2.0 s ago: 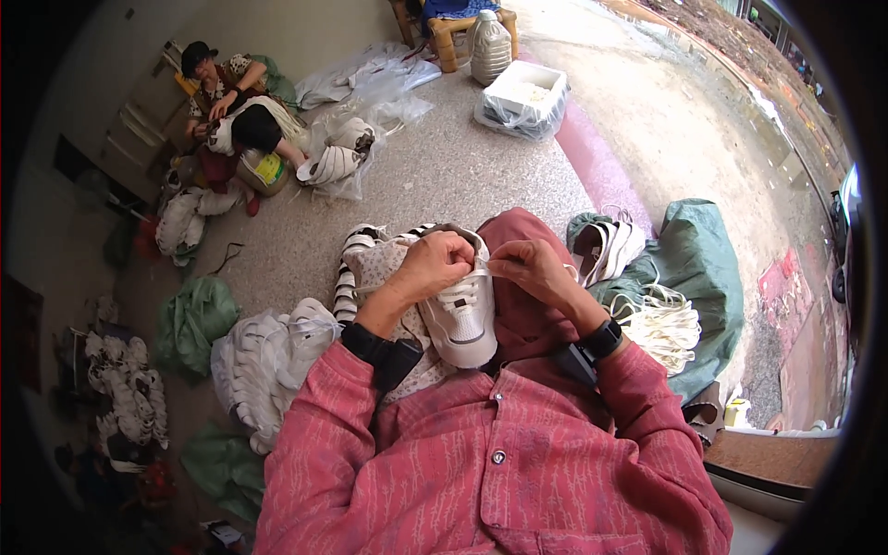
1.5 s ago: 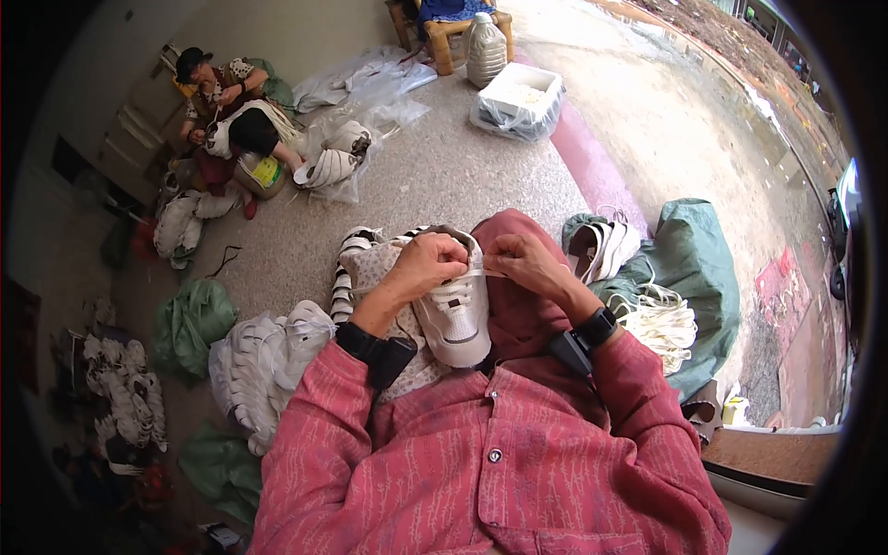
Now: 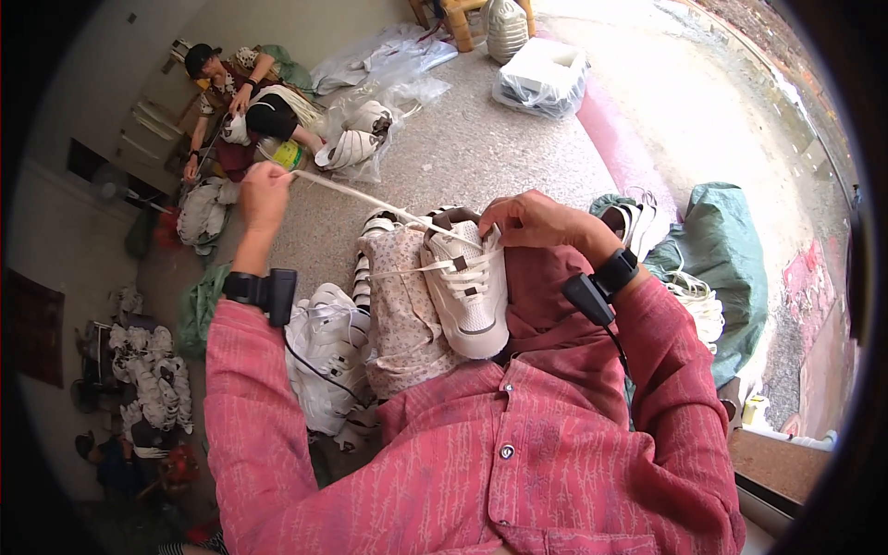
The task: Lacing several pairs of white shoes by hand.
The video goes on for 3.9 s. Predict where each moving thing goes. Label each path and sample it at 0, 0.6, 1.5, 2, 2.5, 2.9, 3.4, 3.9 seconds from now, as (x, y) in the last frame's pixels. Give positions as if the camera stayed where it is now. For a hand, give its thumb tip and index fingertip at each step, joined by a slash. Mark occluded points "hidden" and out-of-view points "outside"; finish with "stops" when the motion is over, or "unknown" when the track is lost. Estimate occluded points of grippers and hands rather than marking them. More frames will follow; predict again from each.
white shoelace: (451, 244) (476, 268) (453, 265) (454, 267) (451, 268) (438, 277) (444, 283) (445, 275)
left hand: (289, 175)/(285, 177) (473, 252)/(471, 239) (372, 267)/(395, 259) (286, 317)/(295, 304) (248, 314)/(254, 300) (290, 289)/(305, 290) (434, 267)/(433, 277) (439, 263)/(436, 275)
right hand: (509, 241)/(487, 234) (508, 250)/(505, 247) (475, 238)/(475, 231) (634, 210)/(624, 205) (534, 249)/(531, 249) (456, 264)/(459, 272) (453, 272)/(462, 276) (452, 271)/(463, 274)

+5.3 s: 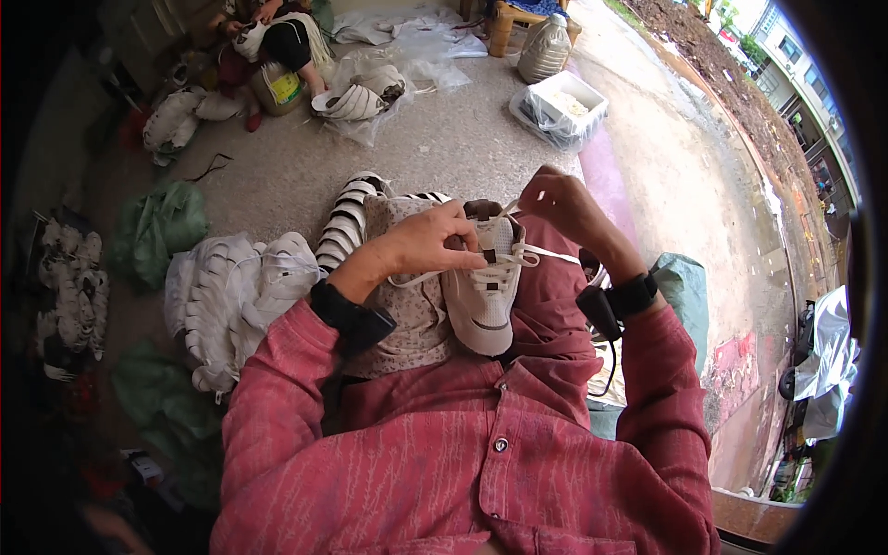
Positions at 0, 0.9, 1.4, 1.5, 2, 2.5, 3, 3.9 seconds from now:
white shoelace: (495, 259) (491, 248) (493, 257) (486, 254) (482, 255) (485, 252) stops
left hand: (474, 265)/(467, 252) (463, 242)/(463, 239) (485, 247)/(495, 220) (484, 254)/(493, 224) (484, 233)/(491, 225) (480, 239)/(482, 236) (401, 197)/(407, 197) (360, 204)/(368, 190)
right hand: (522, 206)/(517, 200) (555, 255)/(556, 235) (480, 199)/(476, 207) (465, 186)/(457, 174) (522, 224)/(515, 222) (541, 226)/(536, 202) (596, 223)/(590, 215) (602, 243)/(598, 239)

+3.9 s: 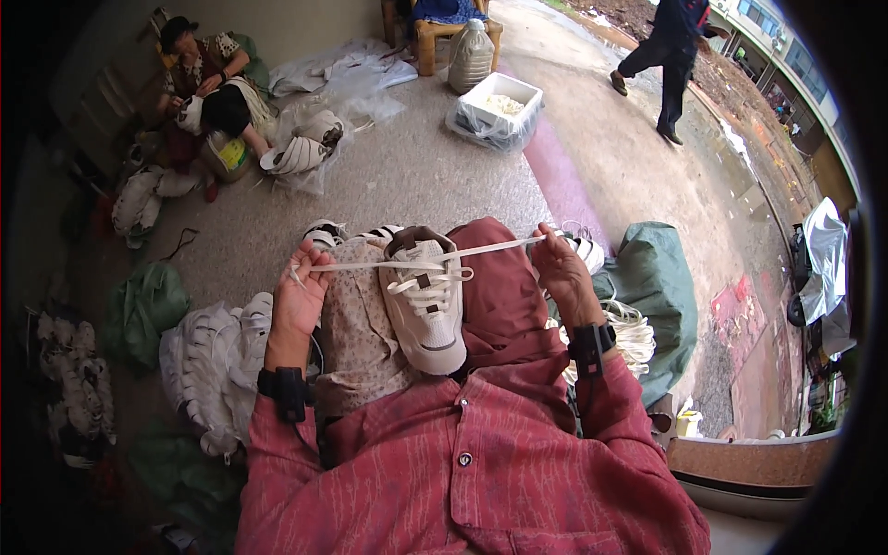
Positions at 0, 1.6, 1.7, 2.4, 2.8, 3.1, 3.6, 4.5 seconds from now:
left hand: (305, 257)/(310, 243) (265, 263)/(273, 251) (264, 264)/(272, 252) (411, 256)/(402, 260) (412, 278)/(399, 272) (410, 280)/(403, 275) (418, 260)/(410, 257) (439, 259)/(439, 255)
right hand: (550, 236)/(546, 232) (474, 255)/(471, 254) (473, 258)/(470, 258) (512, 188)/(502, 192) (563, 166)/(561, 173) (566, 154)/(551, 149) (551, 194)/(541, 187) (471, 267)/(468, 269)

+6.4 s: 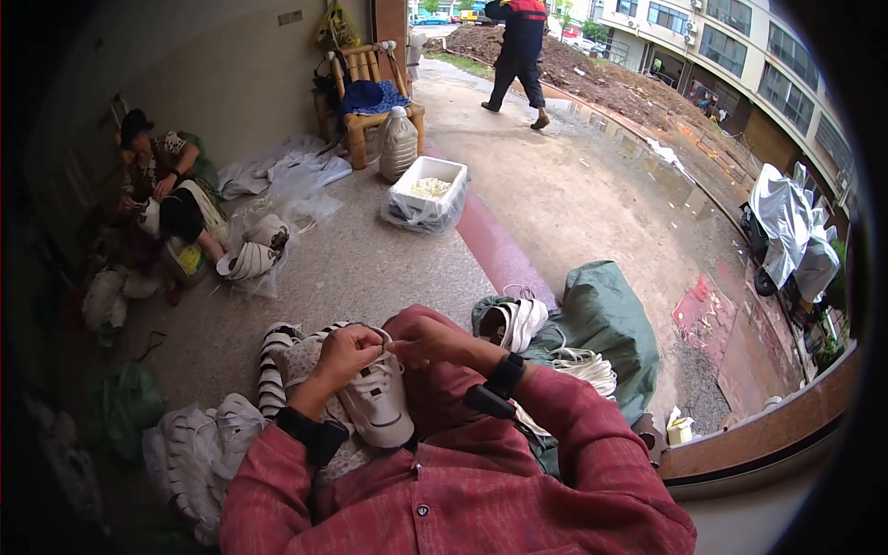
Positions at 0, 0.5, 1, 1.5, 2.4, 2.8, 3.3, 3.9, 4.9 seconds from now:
white shoelace: (373, 372) (373, 361) (367, 365) (361, 366) (356, 360) (323, 369) (310, 370) (320, 369) (354, 361)
left hand: (378, 350)/(378, 344) (353, 339)/(346, 340) (298, 351)/(291, 347) (312, 361)/(328, 351) (229, 339)/(241, 336) (229, 343)/(257, 352) (201, 327)/(221, 342) (202, 335)/(227, 337) (213, 328)/(224, 323)
right hand: (390, 345)/(401, 355) (437, 316)/(419, 313) (416, 338)/(410, 325) (386, 341)/(392, 344) (404, 334)/(403, 332) (402, 353)/(409, 348) (387, 347)/(385, 344) (390, 347)/(388, 345) (385, 357)/(385, 352)

